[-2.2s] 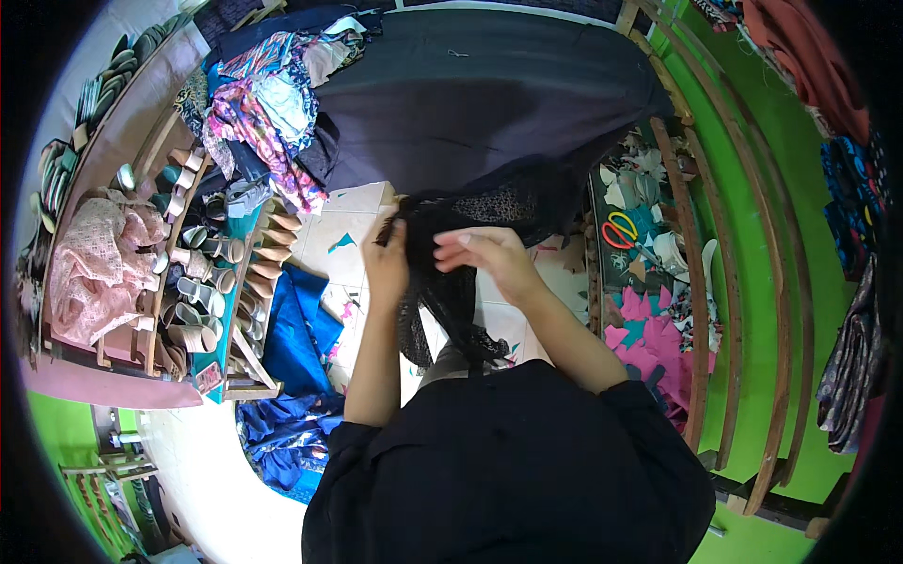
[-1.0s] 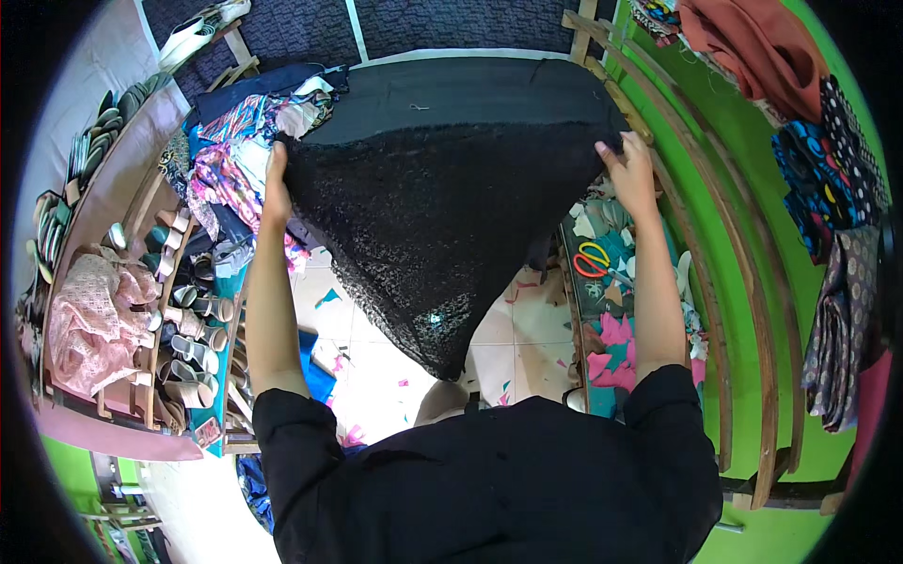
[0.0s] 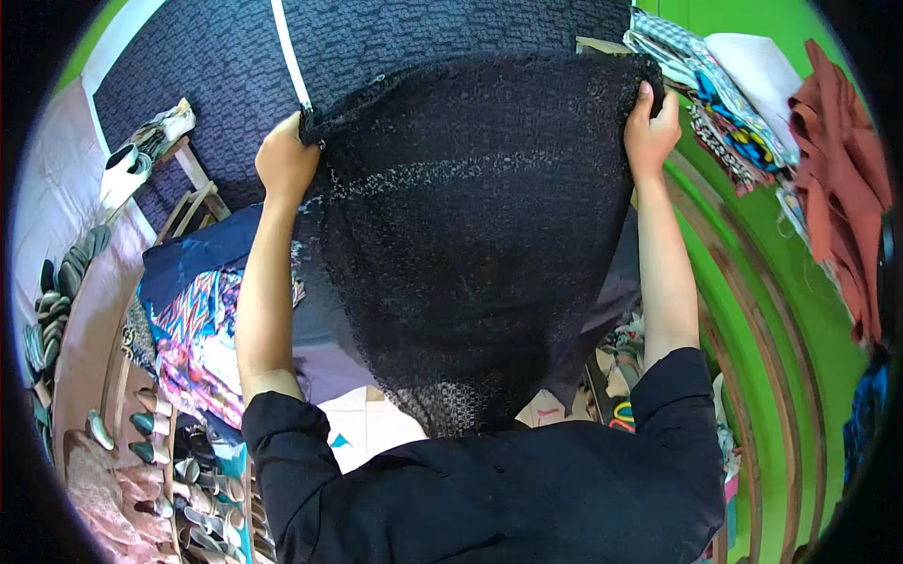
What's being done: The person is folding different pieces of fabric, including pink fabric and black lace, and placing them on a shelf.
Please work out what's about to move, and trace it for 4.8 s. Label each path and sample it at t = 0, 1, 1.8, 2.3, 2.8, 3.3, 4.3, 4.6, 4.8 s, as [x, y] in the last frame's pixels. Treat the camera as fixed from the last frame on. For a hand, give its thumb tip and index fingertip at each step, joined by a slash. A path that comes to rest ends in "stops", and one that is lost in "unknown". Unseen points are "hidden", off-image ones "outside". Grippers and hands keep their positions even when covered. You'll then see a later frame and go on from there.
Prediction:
black lace fabric: [473, 233] [447, 236] [448, 265] [455, 297] [459, 303] [464, 353] [491, 372] [459, 347] [452, 327]
left hand: [307, 137]/[305, 118] [363, 259]/[353, 261] [341, 319]/[327, 318] [382, 375]/[371, 366] [374, 377]/[369, 381] [362, 424]/[363, 426] [327, 404]/[331, 399] [339, 445]/[344, 450] [329, 404]/[334, 405]
right hand: [645, 82]/[651, 85] [522, 197]/[529, 178] [568, 313]/[594, 294] [546, 377]/[559, 362] [551, 377]/[568, 374] [570, 406]/[581, 391] [624, 363]/[622, 348] [608, 378]/[611, 379] [610, 363]/[607, 363]

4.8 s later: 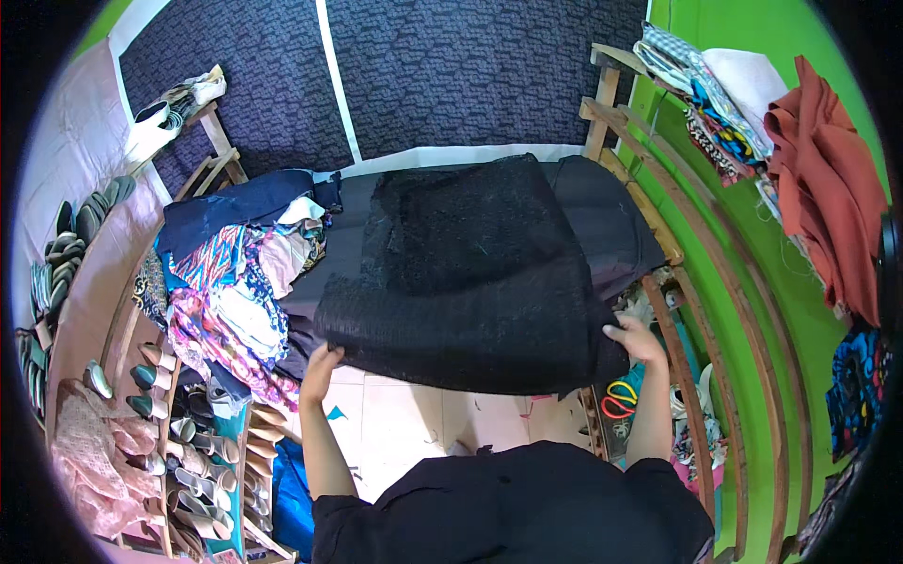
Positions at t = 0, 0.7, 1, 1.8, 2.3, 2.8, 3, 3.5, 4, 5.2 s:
black lace fabric: [466, 282] [471, 289] [468, 287] [460, 299] [473, 260] [463, 250] [460, 253] [463, 258] [471, 246] [450, 235]
left hand: [341, 352]/[346, 354] [363, 374]/[370, 379] [357, 363]/[365, 369] [399, 405]/[398, 391] [406, 291]/[396, 273] [415, 262]/[410, 241] [446, 327]/[451, 290] [434, 326]/[457, 303] [421, 250]/[419, 230] [404, 204]/[395, 203]
right hand: [606, 327]/[603, 328] [584, 387]/[595, 343] [556, 387]/[542, 357] [566, 383]/[571, 372] [515, 317]/[513, 282] [513, 251]/[508, 235] [508, 253]/[504, 237] [510, 324]/[491, 286] [533, 250]/[532, 225] [513, 207]/[511, 203]

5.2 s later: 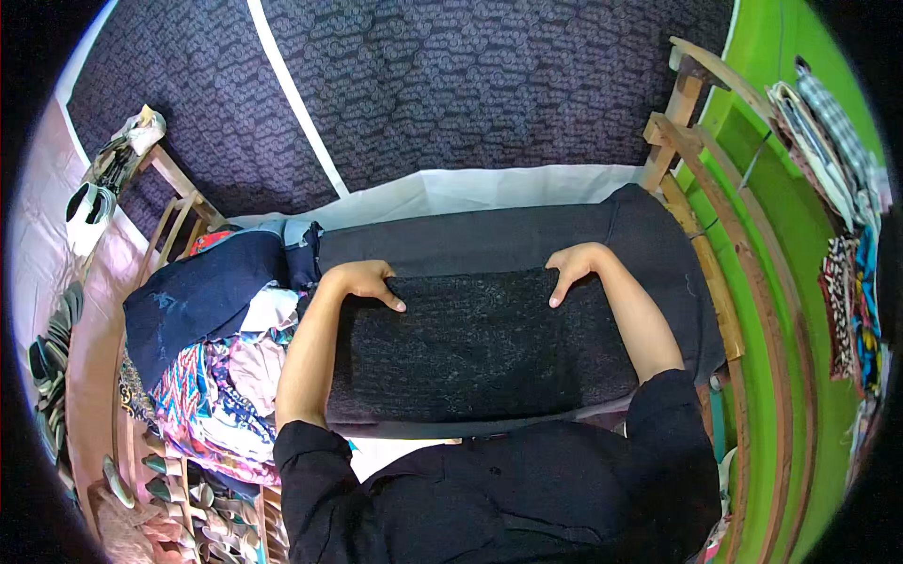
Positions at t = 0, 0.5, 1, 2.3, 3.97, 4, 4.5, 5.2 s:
black lace fabric: [466, 345] [475, 340] [489, 374] [474, 354] [424, 397] [427, 398] [571, 441] outside
left hand: [400, 310]/[389, 294] [371, 365]/[373, 344] [444, 409]/[435, 385] [501, 400]/[498, 368] [375, 433]/[375, 409] [380, 432]/[382, 409] [494, 493]/[513, 463] [542, 523]/[595, 505]
right hand: [554, 304]/[550, 279] [609, 335]/[598, 308] [585, 400]/[573, 387] [526, 387]/[571, 355] [501, 424]/[527, 385] [514, 426]/[541, 387] [541, 528]/[581, 483] outside

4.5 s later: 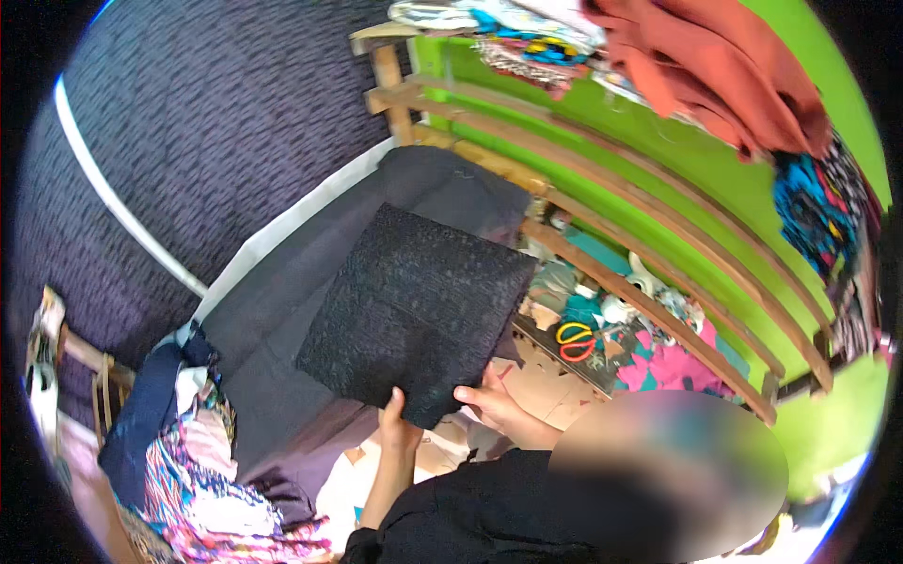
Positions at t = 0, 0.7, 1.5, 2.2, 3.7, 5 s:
black lace fabric: [415, 310] [630, 339] hidden hidden hidden hidden
left hand: [397, 392]/[403, 367] [453, 386]/[499, 351] unknown
right hand: [452, 388]/[466, 342] [685, 405]/[697, 353] unknown

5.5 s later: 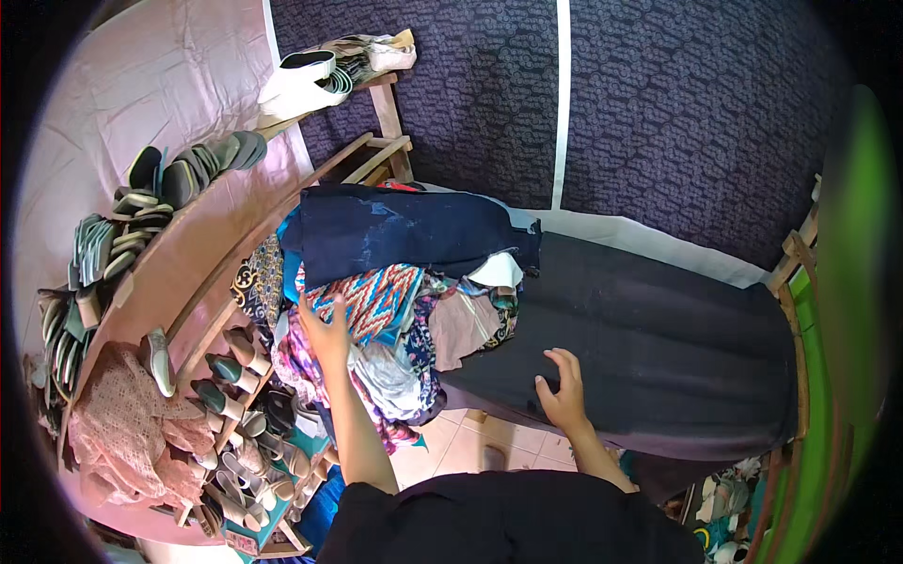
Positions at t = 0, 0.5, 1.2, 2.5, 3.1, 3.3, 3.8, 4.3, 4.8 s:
navy denim fabric with pale blue reverse: [406, 230] [406, 230] [453, 295] [713, 500] [705, 523] [700, 533] [690, 542] outside outside
multicolored zigzag fabric: [370, 299] [370, 299] [443, 387] [508, 287] [406, 212] [423, 230] [402, 235] stops
left hand: [343, 299]/[309, 292] [356, 237]/[346, 243] [454, 402]/[442, 391] [462, 339]/[461, 314] [373, 182]/[352, 173] [418, 217]/[397, 200] outside/[691, 489] outside/[692, 562] outside
right hand: [543, 380]/[550, 354] [538, 350]/[539, 328] [568, 263]/[583, 259] [791, 540]/[802, 531] [775, 501]/[780, 486] [778, 511]/[781, 494] [716, 536]/[735, 514] outside outside

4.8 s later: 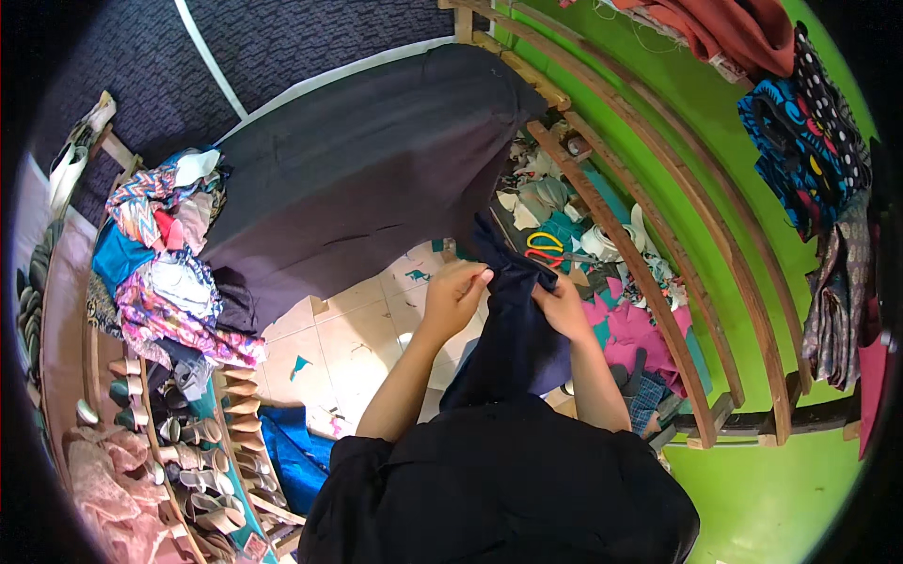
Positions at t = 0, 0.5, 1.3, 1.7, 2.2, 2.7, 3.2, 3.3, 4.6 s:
navy denim fabric with pale blue reverse: [515, 331] [492, 301] [443, 274] [438, 305] [427, 305] [428, 293] [402, 327] [394, 325] [446, 259]
left hand: [489, 273]/[487, 273] [477, 261]/[474, 267] [280, 245]/[276, 243] [444, 345]/[395, 291] [385, 267]/[396, 271] [401, 247]/[406, 278] [291, 268]/[306, 288] [273, 269]/[292, 286] [420, 346]/[411, 339]
right hand: [524, 288]/[518, 266] [482, 340]/[532, 298] [524, 217]/[509, 216] [450, 204]/[442, 206] [438, 246]/[450, 192] [420, 301]/[437, 258] [512, 276]/[503, 265] [515, 276]/[506, 266] [474, 139]/[469, 107]

